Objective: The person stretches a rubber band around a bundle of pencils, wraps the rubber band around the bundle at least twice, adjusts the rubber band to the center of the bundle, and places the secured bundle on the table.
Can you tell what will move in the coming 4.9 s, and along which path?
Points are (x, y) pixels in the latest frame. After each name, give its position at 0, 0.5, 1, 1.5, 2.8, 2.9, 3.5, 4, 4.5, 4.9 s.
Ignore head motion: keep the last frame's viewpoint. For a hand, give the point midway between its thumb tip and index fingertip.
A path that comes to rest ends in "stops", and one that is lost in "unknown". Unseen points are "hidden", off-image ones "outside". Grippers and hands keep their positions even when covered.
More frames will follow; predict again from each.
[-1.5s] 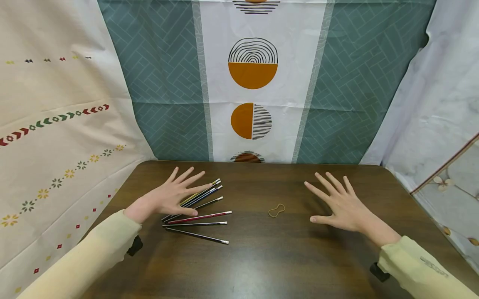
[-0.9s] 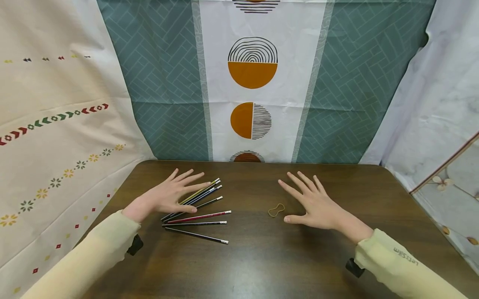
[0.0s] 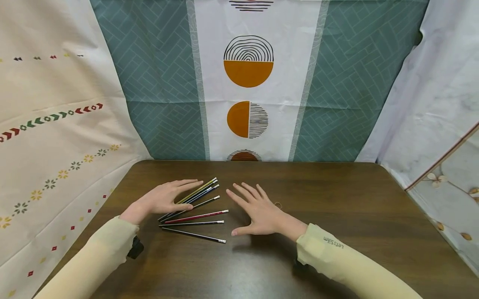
left hand: (194, 195) (192, 193) (190, 193) (191, 195) (193, 209) (193, 209) (194, 210) (195, 210) (191, 207) (185, 206)

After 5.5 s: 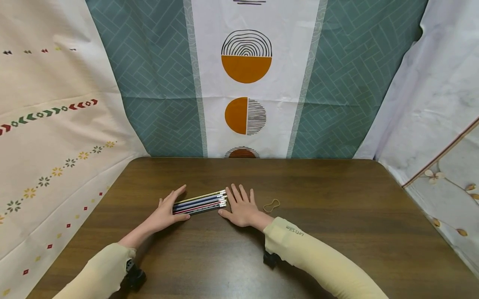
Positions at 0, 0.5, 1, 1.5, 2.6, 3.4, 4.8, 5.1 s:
left hand: (185, 201) (186, 201) (186, 201) (190, 200) (196, 198) (190, 202) stops

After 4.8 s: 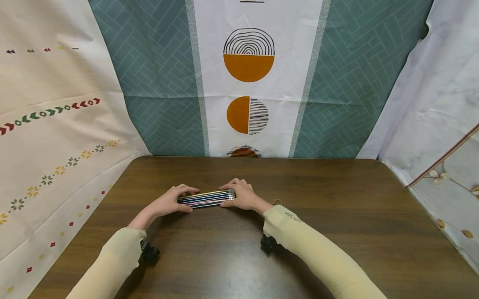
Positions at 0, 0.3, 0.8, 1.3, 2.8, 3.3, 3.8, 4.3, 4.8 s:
bundle of pencils: (206, 199) (206, 199) (206, 200) (207, 201) (206, 201) (206, 201) (208, 200) (211, 198) (219, 196)
left hand: (193, 201) (193, 201) (193, 202) (194, 204) (194, 205) (194, 206) (196, 205) (201, 208) (213, 205)
right hand: (217, 197) (218, 197) (219, 199) (220, 200) (220, 202) (221, 204) (222, 202) (221, 203) (228, 192)

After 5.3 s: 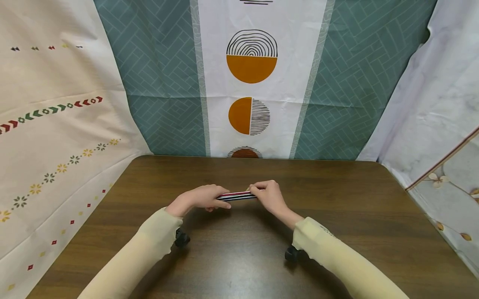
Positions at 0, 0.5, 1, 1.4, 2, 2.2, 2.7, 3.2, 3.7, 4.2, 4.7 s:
bundle of pencils: (234, 196) (245, 194) (253, 193) (257, 193) (260, 193) (260, 193) (257, 192) stops
left hand: (227, 208) (238, 205) (252, 202) (258, 202) (259, 201) (258, 202) (255, 201) stops
right hand: (247, 190) (257, 187) (265, 187) (268, 188) (273, 185) (272, 186) (271, 181) (272, 186) (276, 186) (274, 184) (271, 187)

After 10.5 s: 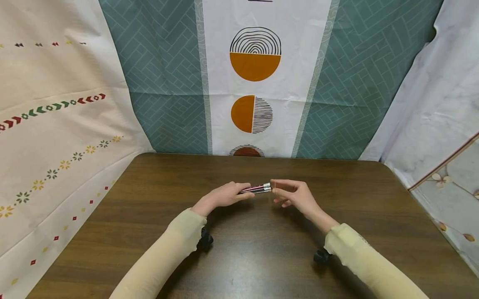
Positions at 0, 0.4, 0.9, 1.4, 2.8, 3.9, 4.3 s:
bundle of pencils: (243, 191) (245, 192) (247, 192) (249, 189) (246, 179) (249, 177) (252, 181)
yellow rubber band: (274, 186) (267, 183) (259, 188) (263, 187) (264, 180) (266, 172) (267, 174)
left hand: (249, 197) (249, 197) (251, 198) (254, 195) (256, 175) (259, 170) (262, 177)
right hand: (270, 185) (262, 184) (257, 189) (265, 189) (262, 195) (269, 167) (270, 166)

